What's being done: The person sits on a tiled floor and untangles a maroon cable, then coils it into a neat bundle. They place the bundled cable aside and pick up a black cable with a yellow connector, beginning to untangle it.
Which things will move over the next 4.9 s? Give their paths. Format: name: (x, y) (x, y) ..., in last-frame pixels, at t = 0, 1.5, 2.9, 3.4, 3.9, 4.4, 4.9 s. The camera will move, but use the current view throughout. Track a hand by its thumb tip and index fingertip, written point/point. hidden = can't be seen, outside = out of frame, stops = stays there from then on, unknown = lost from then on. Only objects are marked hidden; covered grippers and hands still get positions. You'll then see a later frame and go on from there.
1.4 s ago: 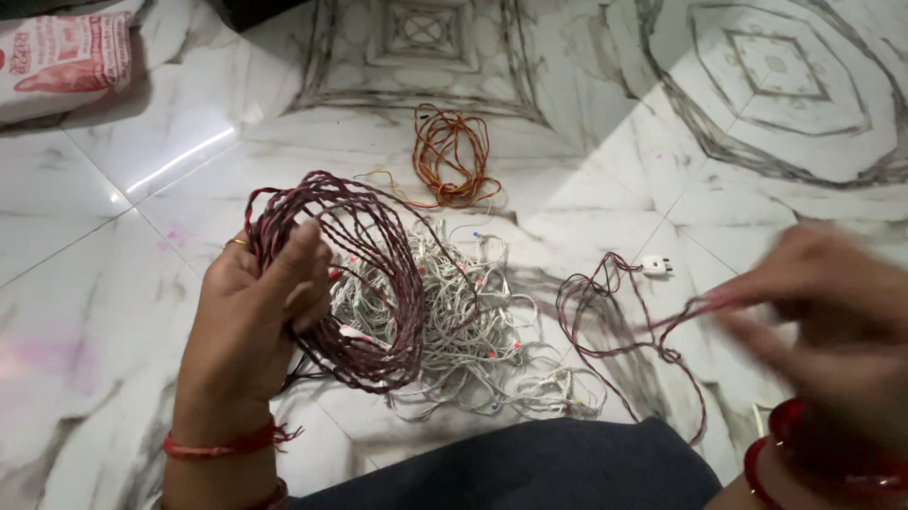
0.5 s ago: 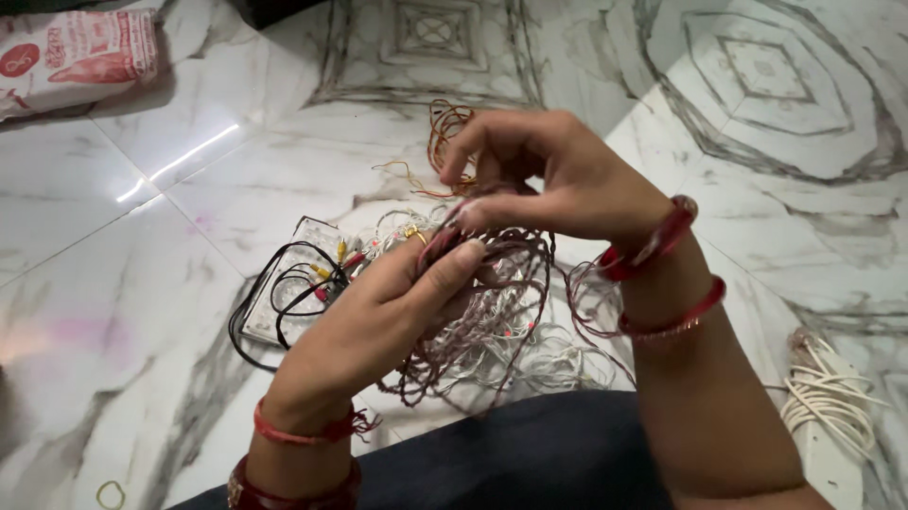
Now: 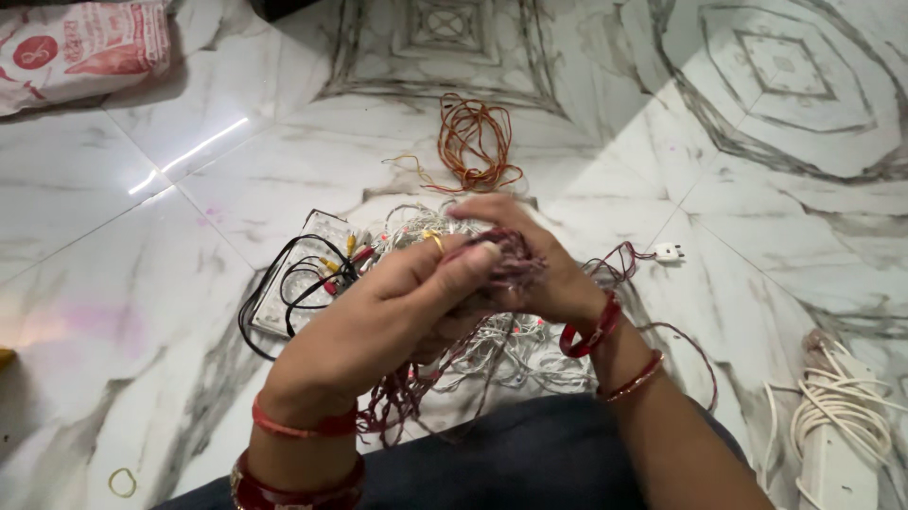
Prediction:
maroon twisted cable with white plug: (461, 305) (264, 231) (312, 232) (422, 256) (448, 279) (369, 268) (363, 265)
left hand: (472, 258)/(494, 295) (40, 179)/(130, 215) (202, 149)/(267, 185) (410, 171)/(441, 200) (450, 213)/(452, 255) (218, 153)/(300, 216) (321, 167)/(350, 219)
right hand: (469, 296)/(459, 230) (637, 254)/(628, 248) (717, 278)/(698, 267) (523, 312)/(517, 292) (542, 183)/(554, 180) (547, 250)/(549, 240) (539, 295)/(550, 275)

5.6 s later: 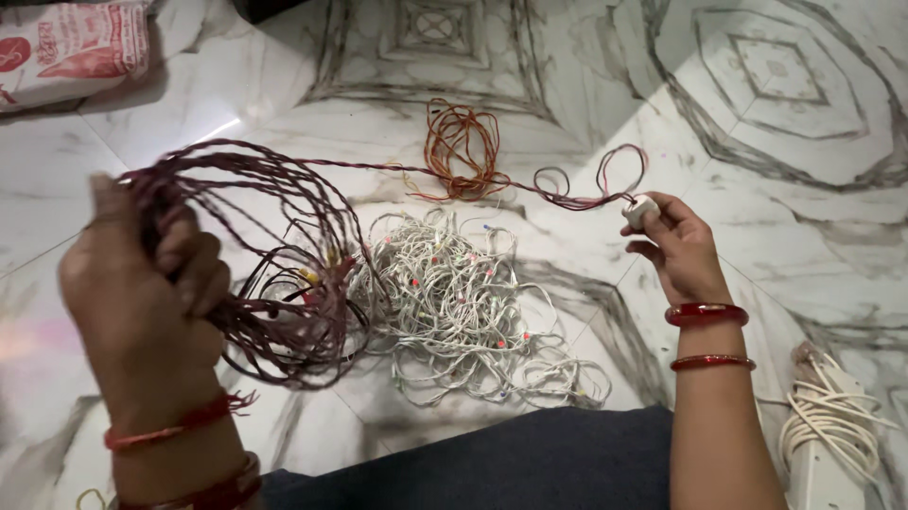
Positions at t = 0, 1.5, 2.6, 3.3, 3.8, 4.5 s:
maroon twisted cable with white plug: (270, 258) (299, 256) (340, 259) (344, 267) (309, 263) (458, 301)
left hand: (103, 172)/(170, 215) (208, 169)/(247, 215) (379, 219)/(365, 221) (387, 224)/(373, 237) (324, 196)/(344, 217) (486, 281)/(489, 268)
right hand: (646, 213)/(639, 200) (522, 249)/(529, 243) (495, 261)/(485, 261) (630, 239)/(630, 247) (698, 254)/(700, 249) outside

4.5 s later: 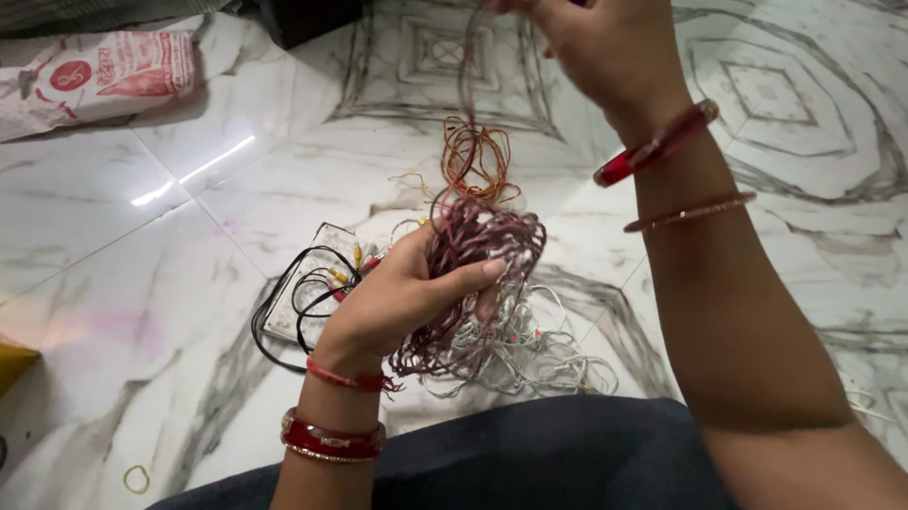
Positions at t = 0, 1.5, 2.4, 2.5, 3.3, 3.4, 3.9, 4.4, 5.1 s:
maroon twisted cable with white plug: (468, 276) (434, 266) (437, 278) (436, 278) (455, 285) (453, 286) (459, 283) (450, 290) (446, 281)
left hand: (493, 254)/(496, 248) (416, 197)/(423, 219) (430, 197)/(426, 226) (427, 195)/(426, 229) (467, 252)/(453, 239) (471, 252)/(458, 247) (453, 226)/(412, 230) (464, 247)/(457, 218) (431, 211)/(413, 202)
right hand: outside/(515, 4) (469, 276)/(452, 206) (551, 230)/(510, 231) (541, 240)/(498, 241) (483, 284)/(487, 265) (492, 277)/(491, 259) (504, 286)/(511, 303) (506, 291)/(510, 308) (515, 257)/(503, 247)

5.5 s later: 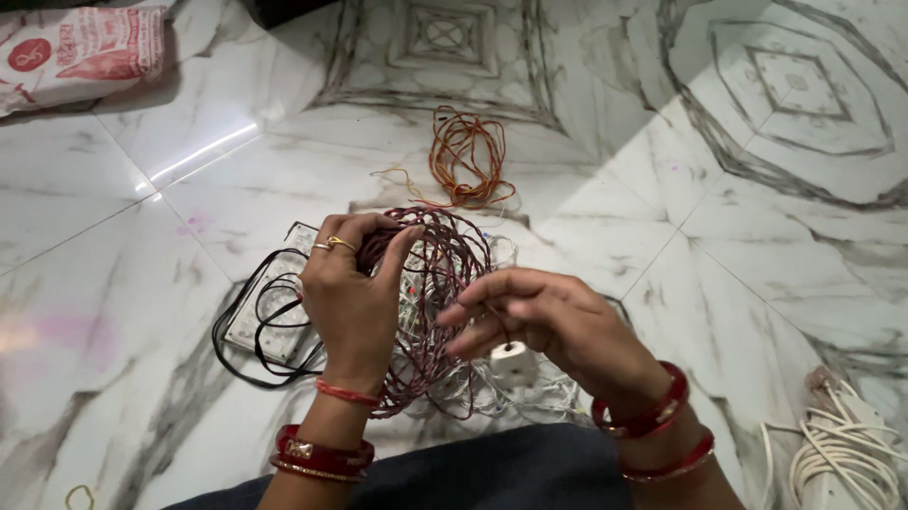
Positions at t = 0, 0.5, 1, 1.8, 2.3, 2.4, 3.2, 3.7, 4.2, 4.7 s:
maroon twisted cable with white plug: (430, 305) (433, 303) (439, 311) (444, 313) (457, 313) (457, 313) (436, 304) (457, 312) stops
left hand: (412, 227)/(391, 224) (413, 227)/(390, 222) (427, 235)/(405, 233) (446, 244)/(425, 237) (472, 259)/(453, 248) (469, 257)/(449, 248) (433, 241)/(403, 219) (458, 256)/(468, 209) (484, 262)/(456, 254) (489, 274)/(456, 272)
right hand: (513, 311)/(474, 290) (471, 345)/(459, 319) (478, 276)/(491, 306) (450, 305)/(471, 268) (478, 279)/(480, 265) (480, 279)/(467, 275) (553, 238)/(551, 221) (493, 223)/(498, 187) (543, 152)/(547, 140) (546, 140)/(547, 133)

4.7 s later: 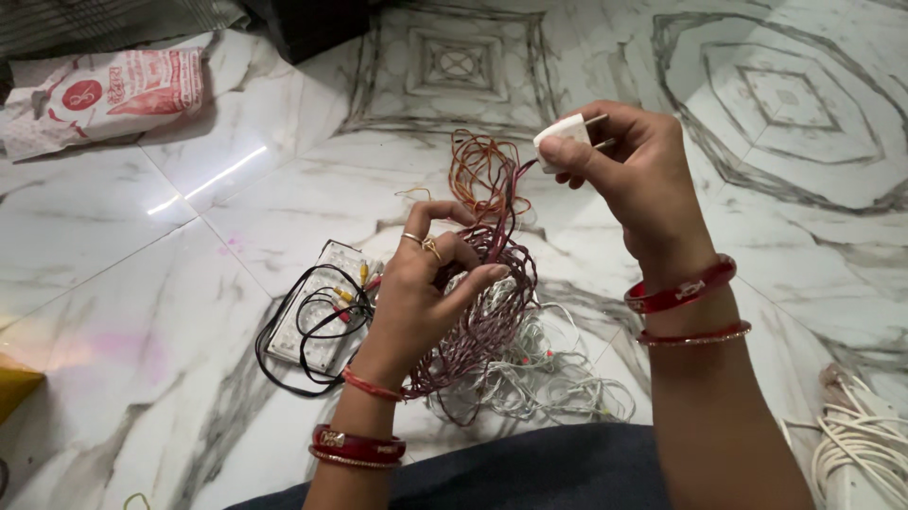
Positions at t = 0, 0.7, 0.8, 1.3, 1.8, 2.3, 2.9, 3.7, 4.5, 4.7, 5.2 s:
maroon twisted cable with white plug: (480, 309) (487, 302) (491, 298) (470, 311) (465, 327) (509, 330) (516, 331) (529, 56) (497, 156) (496, 146) (581, 168)
orange coiled wire: (484, 174) (484, 174) (484, 174) (484, 174) (484, 174) (484, 174) (484, 174) (484, 174) (484, 174) (513, 170) (574, 162)
left hand: (501, 272)/(470, 271) (471, 310)/(436, 310) (451, 300)/(418, 301) (407, 292)/(391, 287) (473, 295)/(438, 229) (513, 287)/(480, 234) (500, 257)/(484, 225) (422, 223)/(396, 204) (421, 216)/(394, 194) (433, 227)/(409, 206) (460, 254)/(445, 235)
right hand: (551, 146)/(551, 141) (561, 131)/(564, 139) (534, 169)/(529, 180) (525, 233)/(508, 170) (484, 297)/(469, 253) (513, 278)/(515, 249) (544, 311)/(521, 288) (543, 40)/(546, 25) (475, 220)/(487, 198) (503, 186)/(499, 163) (607, 113)/(607, 113)

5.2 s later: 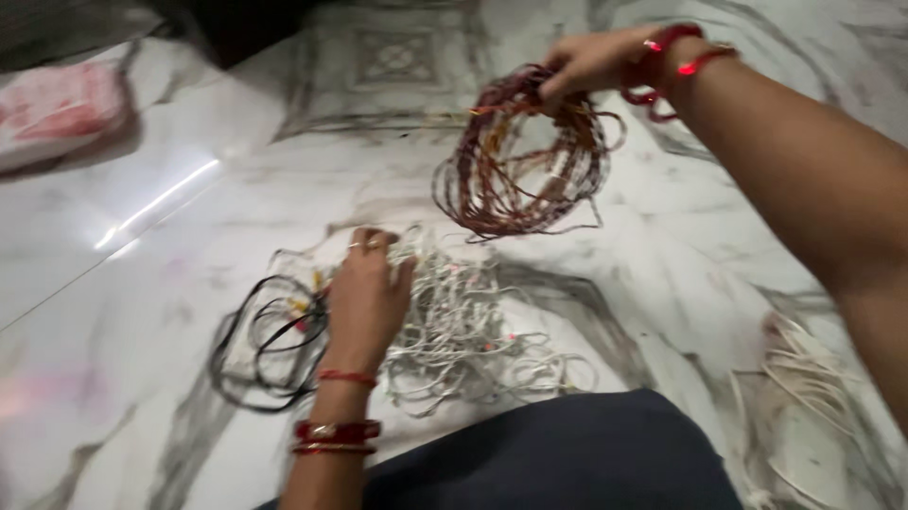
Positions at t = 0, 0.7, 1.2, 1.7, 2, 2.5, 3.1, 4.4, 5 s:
maroon twisted cable with white plug: (525, 156) (579, 150) (554, 178) stops
orange coiled wire: (514, 153) (578, 159) (554, 183) stops
tangled white string lights: (433, 315) (433, 315) (433, 315) (413, 304) (403, 295) (395, 307) (411, 316) stops
left hand: (412, 258)/(395, 241) (517, 205)/(521, 188) (435, 274)/(434, 247) (391, 326)/(388, 291) (383, 340)/(377, 312) (389, 405)/(387, 392) (442, 403)/(421, 391) (315, 357)/(285, 340) (301, 337)/(307, 328)
right hand: (543, 99)/(545, 98) (542, 201)/(539, 193) (465, 273)/(466, 255) (430, 326)/(423, 298) (438, 354)/(426, 322) (437, 375)/(419, 356) (436, 402)/(430, 392) outside (399, 496)/(397, 491)

